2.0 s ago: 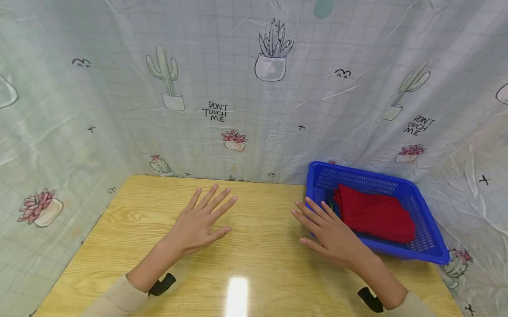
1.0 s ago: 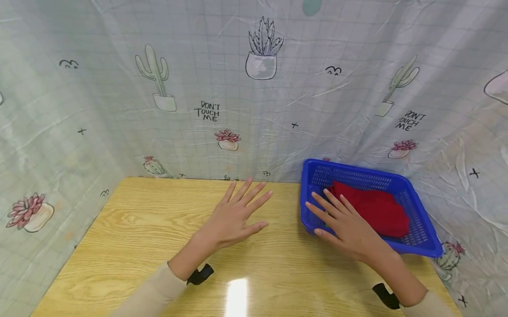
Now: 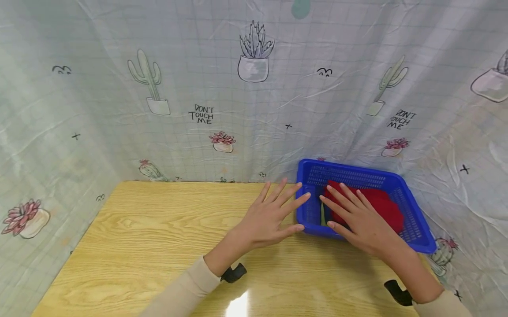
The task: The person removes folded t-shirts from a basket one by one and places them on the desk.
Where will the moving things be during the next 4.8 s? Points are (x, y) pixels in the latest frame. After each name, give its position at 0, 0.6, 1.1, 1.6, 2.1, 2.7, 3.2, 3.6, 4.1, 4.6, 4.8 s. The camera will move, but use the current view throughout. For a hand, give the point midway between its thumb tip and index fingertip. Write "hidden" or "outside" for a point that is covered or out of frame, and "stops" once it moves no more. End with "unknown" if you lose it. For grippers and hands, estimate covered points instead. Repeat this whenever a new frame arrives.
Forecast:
left hand: (305, 211) (325, 207) (342, 206) (347, 208) (347, 200) (351, 195) (346, 189) (341, 193) (345, 200) stops
right hand: (323, 212) (341, 209) (357, 207) (370, 205) (377, 201) (384, 195) (381, 193) (378, 192) (377, 189) (367, 197) (370, 196)

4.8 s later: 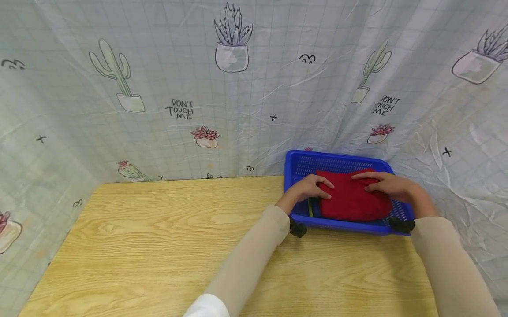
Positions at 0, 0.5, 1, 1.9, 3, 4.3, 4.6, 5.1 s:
folded red t-shirt: (353, 196) (353, 194) (352, 193) (349, 195) (356, 185) (346, 186) (343, 186) (342, 187)
left hand: (331, 194) (330, 188) (330, 188) (330, 192) (333, 181) (318, 181) (316, 182) (313, 183)
right hand: (357, 185) (355, 188) (355, 186) (355, 190) (367, 183) (358, 184) stops

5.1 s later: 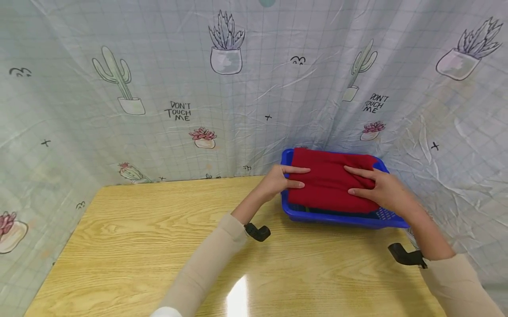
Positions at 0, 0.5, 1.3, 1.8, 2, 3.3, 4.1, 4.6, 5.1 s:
folded red t-shirt: (333, 180) (323, 182) (307, 186) (303, 187) (299, 186) (259, 180) (224, 181) (212, 182) (202, 187)
left hand: (307, 179) (297, 181) (282, 185) (277, 187) (273, 186) (234, 180) (200, 183) (189, 184) (179, 189)
right hand: (346, 180) (337, 181) (321, 186) (317, 188) (312, 187) (281, 180) (241, 181) (229, 183) (217, 190)

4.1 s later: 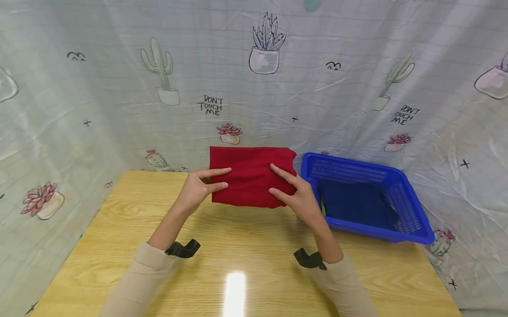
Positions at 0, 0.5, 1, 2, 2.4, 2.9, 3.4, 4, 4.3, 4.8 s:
folded red t-shirt: (252, 177) (239, 177) (229, 181) (214, 181) (210, 181) (204, 181) (199, 181) stops
left hand: (227, 176) (216, 177) (206, 181) (193, 181) (190, 181) (185, 181) (180, 180) stops
right hand: (269, 178) (256, 180) (244, 185) (229, 186) (224, 186) (217, 183) (211, 180) (209, 177) (209, 182) (209, 182)

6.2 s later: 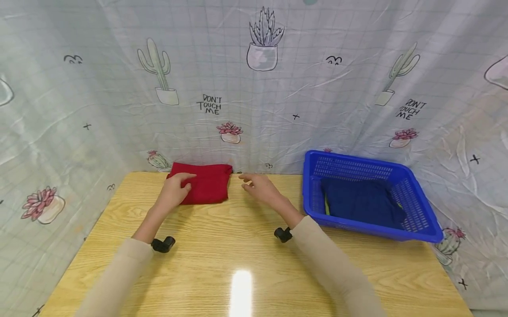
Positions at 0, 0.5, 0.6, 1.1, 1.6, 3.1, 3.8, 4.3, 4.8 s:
left hand: (190, 180) (214, 182) (219, 182) (244, 181) (261, 180) (338, 170) (343, 186) (349, 190) (339, 181)
right hand: (238, 181) (256, 179) (263, 179) (313, 180) (355, 179) (382, 185) (374, 186) (368, 185) (362, 183)

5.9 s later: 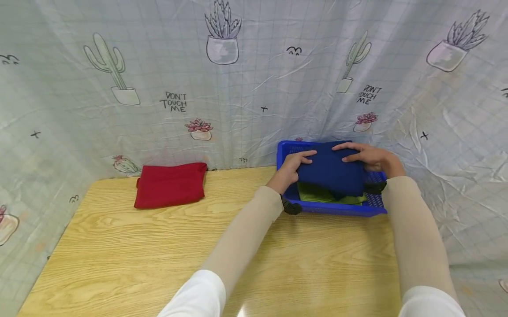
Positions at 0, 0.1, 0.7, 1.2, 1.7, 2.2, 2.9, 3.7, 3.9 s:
folded navy blue t-shirt: (330, 167) (331, 167) (322, 175) (324, 161) (316, 155) (298, 160) (270, 169) (245, 178) (240, 182)
left hand: (314, 155) (314, 154) (307, 152) (306, 145) (300, 146) (281, 153) (251, 164) (228, 179) (222, 182)
right hand: (335, 153) (335, 154) (322, 166) (332, 148) (329, 149) (311, 161) (284, 170) (261, 181) (254, 184)

